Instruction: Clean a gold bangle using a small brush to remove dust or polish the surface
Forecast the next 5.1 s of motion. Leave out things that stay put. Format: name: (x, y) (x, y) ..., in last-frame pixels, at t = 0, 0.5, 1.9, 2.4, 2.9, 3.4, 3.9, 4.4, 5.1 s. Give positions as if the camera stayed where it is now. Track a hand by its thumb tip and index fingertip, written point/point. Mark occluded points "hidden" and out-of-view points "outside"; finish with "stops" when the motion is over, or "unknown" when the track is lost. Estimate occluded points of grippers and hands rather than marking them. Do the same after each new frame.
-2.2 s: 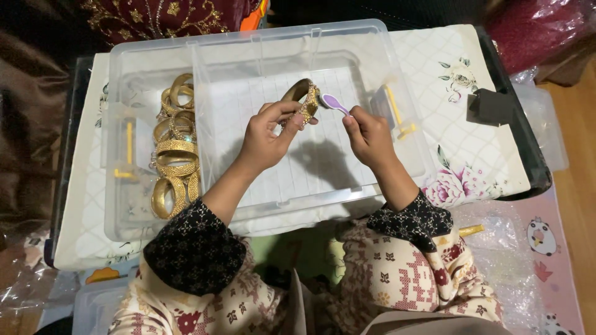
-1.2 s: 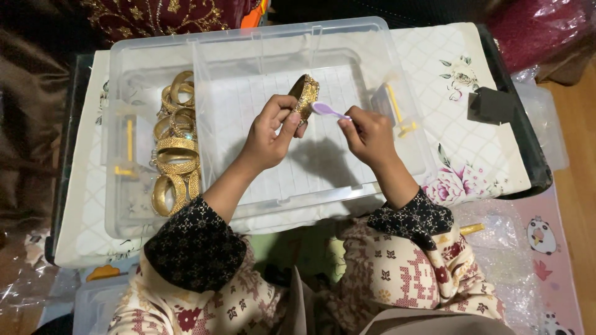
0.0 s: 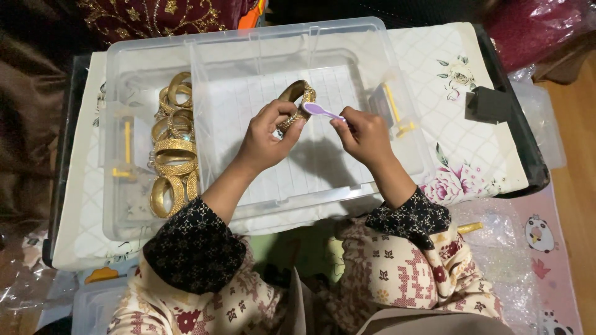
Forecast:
gold bangle: (296, 103) (303, 100) stops
small purple brush: (326, 113) (326, 111) (324, 119) (328, 117) (332, 114) (331, 110) (325, 122) (335, 104) (332, 112)
left hand: (301, 122)/(297, 113) (304, 119)/(304, 105) (299, 121)/(299, 110) (305, 121)/(305, 108) (306, 122)/(312, 103) (299, 116)/(301, 106) (300, 118)/(304, 109) (302, 119)/(303, 110) (302, 119)/(306, 102)

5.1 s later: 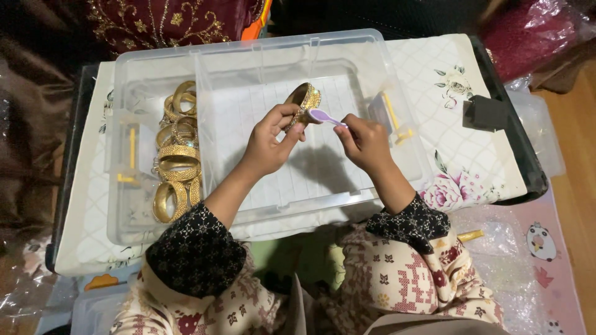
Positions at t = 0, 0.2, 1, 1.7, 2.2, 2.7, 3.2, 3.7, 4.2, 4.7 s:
small purple brush: (331, 119) (323, 124) (333, 113) (329, 116) (324, 126) (327, 119) (319, 129) (329, 114) (322, 129) (326, 114)
right hand: (335, 126)/(344, 134) (330, 129)/(342, 137) (339, 123)/(347, 133) (333, 126)/(342, 134) (329, 131)/(339, 138) (335, 128)/(345, 136) (326, 134)/(340, 139) (335, 125)/(345, 135) (328, 134)/(339, 142) (334, 125)/(344, 135)

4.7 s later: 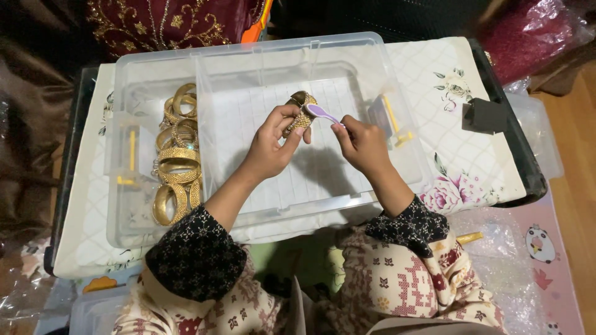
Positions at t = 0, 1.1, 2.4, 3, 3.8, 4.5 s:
small purple brush: (327, 115) (330, 125) (328, 127) (326, 129) (327, 121) (332, 118)

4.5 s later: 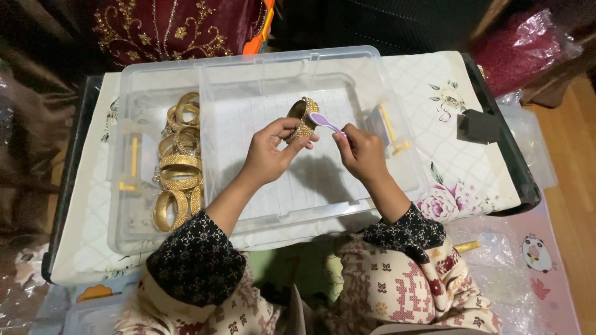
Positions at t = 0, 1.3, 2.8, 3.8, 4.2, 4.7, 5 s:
small purple brush: (330, 126) (321, 136) (330, 141) (326, 143) (321, 138) (328, 127) (318, 136)
left hand: (308, 138)/(308, 122) (306, 141)/(308, 127) (315, 151)/(313, 138) (306, 143)/(302, 125) (306, 143)/(309, 123) (304, 137)/(302, 124) (305, 140)/(304, 115)
right hand: (335, 134)/(343, 143) (328, 141)/(339, 147) (334, 144)/(344, 149) (330, 146)/(338, 149) (327, 142)/(336, 146) (332, 135)/(340, 141) (325, 142)/(338, 148)

